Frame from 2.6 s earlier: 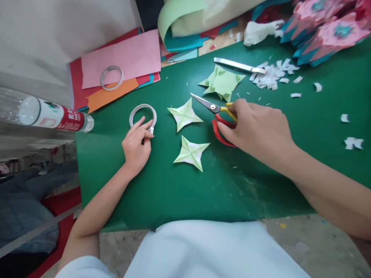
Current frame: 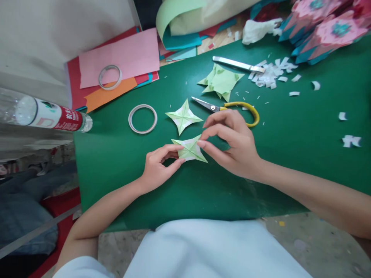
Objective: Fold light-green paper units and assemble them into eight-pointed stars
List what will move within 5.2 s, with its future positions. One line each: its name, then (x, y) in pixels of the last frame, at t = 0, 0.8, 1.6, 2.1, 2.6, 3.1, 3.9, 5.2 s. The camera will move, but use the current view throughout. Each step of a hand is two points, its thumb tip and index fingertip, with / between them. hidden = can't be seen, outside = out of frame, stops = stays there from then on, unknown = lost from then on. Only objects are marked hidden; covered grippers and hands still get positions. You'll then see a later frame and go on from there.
light-green four-pointed paper unit: (190, 149) (189, 153) (184, 155) (189, 157) (188, 164) (188, 163) (186, 157) (182, 155)
left hand: (184, 159)/(184, 149) (188, 163)/(188, 150) (181, 158)/(173, 156) (180, 156)/(173, 152) (182, 159)/(174, 153) (184, 162)/(178, 150) (184, 163)/(179, 148) (177, 150)/(172, 145)
right hand: (198, 140)/(200, 140) (187, 150)/(188, 154) (185, 159)/(185, 162) (193, 146)/(198, 150) (190, 157)/(192, 159) (187, 155)/(191, 161) (187, 152)/(194, 156) (189, 152)/(194, 157)

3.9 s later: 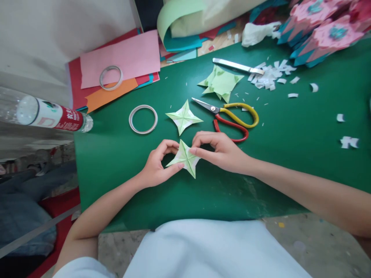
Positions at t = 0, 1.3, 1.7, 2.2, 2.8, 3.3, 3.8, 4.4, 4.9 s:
light-green four-pointed paper unit: (186, 158) (182, 155) (182, 160) (182, 158) (181, 159) (149, 142) (153, 142) (154, 143) (171, 156)
light-green four-pointed paper unit: (223, 82) (223, 82) (223, 82) (223, 82) (228, 75) (184, 154) (185, 133) (187, 152) (187, 151)
left hand: (184, 163)/(180, 148) (177, 150)/(172, 146) (178, 153)/(178, 145) (178, 152)/(179, 145) (178, 152)/(180, 149) (144, 130)/(139, 131) (149, 131)/(143, 132) (151, 131)/(145, 133) (168, 146)/(164, 144)
right hand: (187, 152)/(194, 156) (189, 152)/(194, 157) (213, 121)/(213, 113) (217, 113)/(221, 102) (217, 105)/(222, 81) (197, 172)/(188, 165) (196, 147)/(190, 143) (198, 169)/(192, 167) (193, 167)/(199, 160)

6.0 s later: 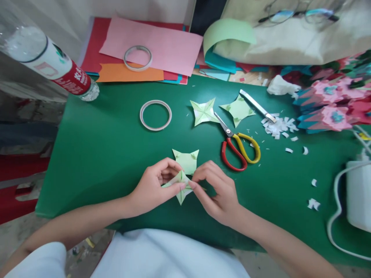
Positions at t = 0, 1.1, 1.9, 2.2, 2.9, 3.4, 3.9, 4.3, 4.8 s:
light-green four-pointed paper unit: (181, 185) (180, 186) (180, 185) (180, 186) (180, 188) (180, 186) (180, 183) (180, 186) (185, 196)
left hand: (187, 185)/(181, 175) (180, 187)/(179, 175) (181, 186)/(178, 176) (181, 187)/(180, 178) (183, 187)/(178, 175) (183, 186)/(178, 175) (184, 180)/(178, 169) (184, 183)/(180, 170) (188, 197)/(186, 176)
right hand: (192, 180)/(195, 186) (190, 185)/(190, 189) (187, 188)/(187, 188) (187, 189)/(186, 187) (192, 188)/(190, 190) (193, 183)/(193, 189) (285, 126)/(281, 130) (271, 128)/(265, 129) (195, 183)/(200, 192)

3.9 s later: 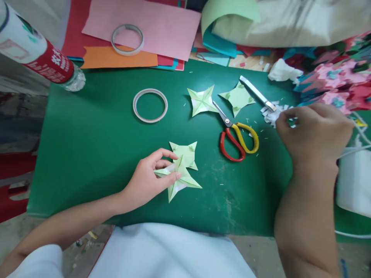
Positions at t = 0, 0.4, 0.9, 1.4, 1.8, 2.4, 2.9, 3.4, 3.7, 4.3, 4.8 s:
light-green four-pointed paper unit: (178, 176) (178, 179) (183, 189) (179, 182) (179, 182) (179, 187) (179, 186) (181, 184) (181, 183) (181, 190) (175, 176)
left hand: (182, 173)/(175, 162) (182, 176)/(178, 163) (186, 190)/(184, 168) (183, 178)/(177, 166) (181, 181)/(179, 169) (182, 185)/(180, 171) (181, 186)/(180, 171) (184, 180)/(181, 165) (185, 179)/(181, 163) (186, 188)/(185, 168) (183, 177)/(178, 163)
right hand: (285, 113)/(280, 118) (272, 115)/(265, 118) (193, 176)/(199, 184) (188, 176)/(185, 175) (187, 180)/(184, 180) (189, 184)/(186, 184) (191, 179)/(189, 182) (302, 107)/(297, 103) (283, 110)/(277, 109) (189, 177)/(192, 183) (189, 175)/(191, 177)

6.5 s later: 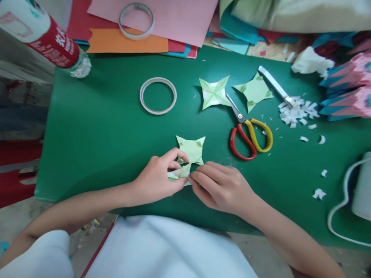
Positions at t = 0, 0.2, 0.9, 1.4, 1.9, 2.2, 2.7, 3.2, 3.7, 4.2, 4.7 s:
light-green four-pointed paper unit: (183, 175) (182, 175) (182, 176) (183, 173) (182, 169) (187, 177) (189, 181) (183, 175) (182, 176) (183, 179) (182, 180)
left hand: (184, 179)/(186, 164) (184, 178)/(186, 165) (184, 178)/(185, 164) (187, 176)/(181, 162) (187, 169)/(184, 157) (191, 179)/(185, 159) (192, 183)/(191, 164) (192, 174)/(185, 161) (188, 174)/(183, 163) (185, 177)/(184, 165) (185, 177)/(184, 165)
right hand: (192, 177)/(195, 180) (194, 176)/(197, 182) (194, 180)/(196, 180) (257, 138)/(259, 141) (300, 112)/(313, 108) (292, 113)/(289, 118) (201, 171)/(206, 180) (198, 172)/(197, 173) (195, 176)/(191, 174) stops

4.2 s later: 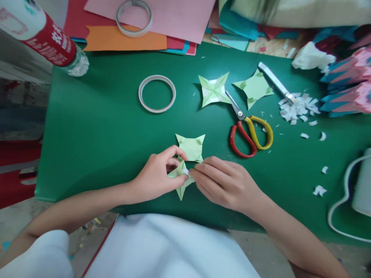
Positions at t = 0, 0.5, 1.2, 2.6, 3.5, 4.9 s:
light-green four-pointed paper unit: (183, 178) (182, 178) (182, 176) (182, 182) (200, 154) (192, 150)
left hand: (185, 175)/(184, 163) (185, 175)/(184, 163) (186, 175)/(184, 163) (183, 197)/(169, 180) (178, 149)/(176, 152) (171, 148)/(175, 152)
right hand: (195, 175)/(192, 175) (194, 175)/(192, 174) (196, 176)/(193, 176) (202, 173)/(205, 189) (220, 151)/(222, 161) (209, 148)/(215, 156)

